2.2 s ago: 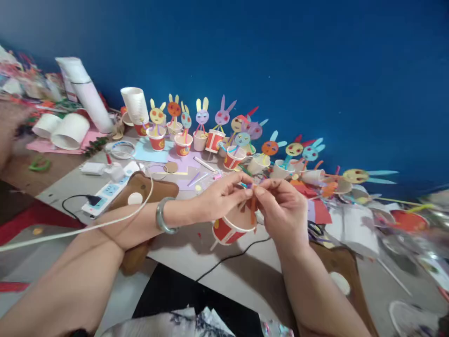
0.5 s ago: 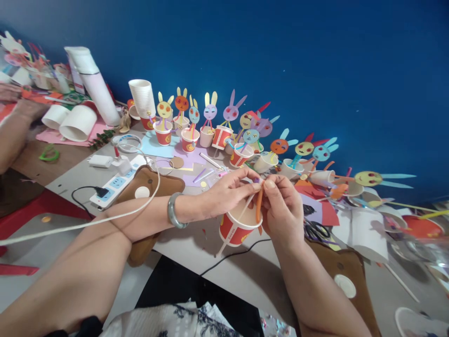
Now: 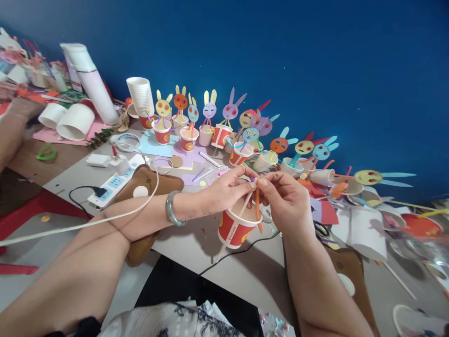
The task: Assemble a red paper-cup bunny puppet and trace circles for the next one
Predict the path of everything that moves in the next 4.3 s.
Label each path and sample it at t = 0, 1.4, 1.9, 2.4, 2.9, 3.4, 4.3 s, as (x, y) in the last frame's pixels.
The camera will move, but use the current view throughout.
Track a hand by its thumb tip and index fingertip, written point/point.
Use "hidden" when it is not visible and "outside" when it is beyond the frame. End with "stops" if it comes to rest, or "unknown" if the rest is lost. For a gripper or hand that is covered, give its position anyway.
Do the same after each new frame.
red paper cup with straws: (238, 223) (239, 225) (240, 223) (237, 222) (238, 214) (235, 197) (232, 196)
left hand: (264, 183)/(257, 182) (269, 180)/(253, 179) (265, 179)/(254, 179) (260, 178)/(254, 179) (257, 176)/(251, 175) (242, 160)/(242, 157) (247, 156)/(241, 159)
right hand: (256, 178)/(260, 185) (257, 176)/(259, 183) (259, 174)/(259, 182) (260, 174)/(262, 183) (269, 170)/(261, 177) (255, 176)/(254, 182) (229, 204)/(241, 164)

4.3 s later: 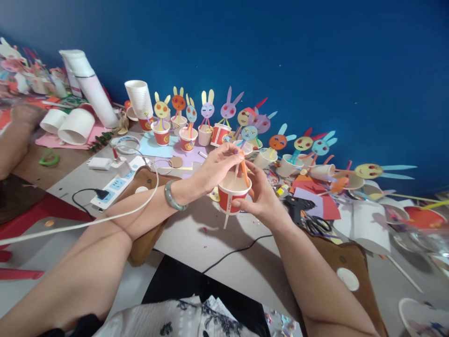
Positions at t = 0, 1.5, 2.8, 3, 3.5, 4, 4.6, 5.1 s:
red paper cup with straws: (233, 194) (236, 187) (230, 186) (230, 185) (229, 182) (226, 185) (228, 187) (231, 208)
left hand: (246, 154)/(240, 157) (253, 152)/(243, 163) (251, 151)/(239, 161) (250, 149)/(237, 160) (249, 145)/(238, 159) (244, 147)/(237, 157) (244, 151)/(238, 160) (273, 185)/(256, 188)
right hand: (230, 201)/(241, 161) (225, 193)/(236, 172) (236, 186)/(235, 173) (250, 174)/(246, 177) (245, 176)/(246, 183) (242, 179)/(243, 184) (243, 181)/(245, 181) (260, 186)/(260, 176)

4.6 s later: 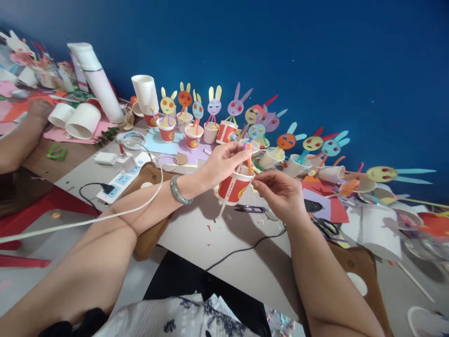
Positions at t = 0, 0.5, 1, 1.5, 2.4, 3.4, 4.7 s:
red paper cup with straws: (234, 186) (238, 207) (242, 213) (240, 201) (238, 196) (236, 182) (228, 162)
left hand: (253, 150)/(246, 159) (283, 185)/(265, 188) (286, 194)/(270, 193) (275, 173)/(263, 176) (268, 161)/(254, 168) (256, 144)/(247, 150) (234, 118)/(230, 123)
right hand: (250, 180)/(252, 180) (270, 186)/(269, 176) (279, 179)/(277, 182) (267, 176)/(270, 179) (260, 179)/(258, 176) (252, 181)/(256, 179) (268, 166)/(274, 166)

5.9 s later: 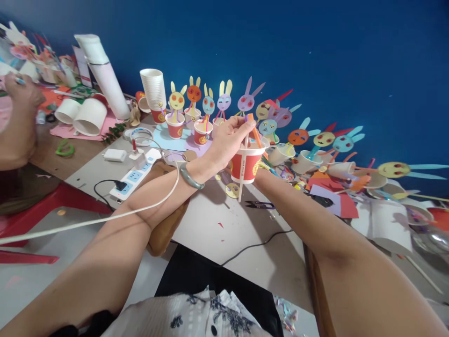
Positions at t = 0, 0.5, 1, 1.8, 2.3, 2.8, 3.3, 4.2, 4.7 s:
red paper cup with straws: (246, 163) (248, 165) (247, 168) (255, 190) (243, 169) (244, 172) (242, 173) (238, 165) (241, 172)
left hand: (255, 118)/(252, 125) (258, 123)/(255, 130) (262, 129)/(256, 136) (274, 146)/(270, 156) (254, 120)/(252, 127) (258, 126)/(254, 136) (256, 124)/(252, 134) (247, 110)/(253, 122) (254, 121)/(257, 132)

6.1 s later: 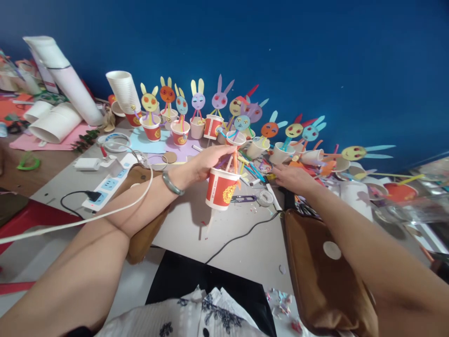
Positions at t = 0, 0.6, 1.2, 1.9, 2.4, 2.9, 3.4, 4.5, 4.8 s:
red paper cup with straws: (223, 189) (228, 196) (230, 193) (226, 176) (225, 179) (223, 176) (228, 169) (235, 164) (235, 165)
yellow glue tube: hidden (272, 140) (281, 159) (255, 166) (248, 167) (254, 166) (258, 163) stops
right hand: (279, 176)/(274, 176) (270, 136)/(273, 141) (269, 159)/(280, 154) (239, 162)/(237, 158) (229, 177)/(228, 166) (232, 177)/(233, 165) (235, 172)/(236, 157) (234, 178)/(234, 160) (234, 176)/(234, 160)

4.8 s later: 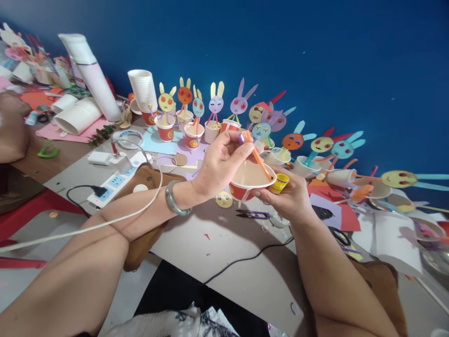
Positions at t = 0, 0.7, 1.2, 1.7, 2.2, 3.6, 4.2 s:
red paper cup with straws: (250, 178) (253, 178) (254, 177) (252, 178) (247, 194) (245, 207) (247, 219)
yellow glue tube: (279, 183) (285, 184) (285, 183) (282, 182) hidden (329, 178) (309, 170)
left hand: (259, 139)/(248, 142) (262, 140)/(245, 141) (267, 145)/(243, 147) (269, 148)/(256, 154) (276, 165)/(269, 173) (273, 181)/(272, 178) (272, 193)/(274, 195)
right hand: (248, 190)/(249, 171) (252, 189)/(255, 165) stops

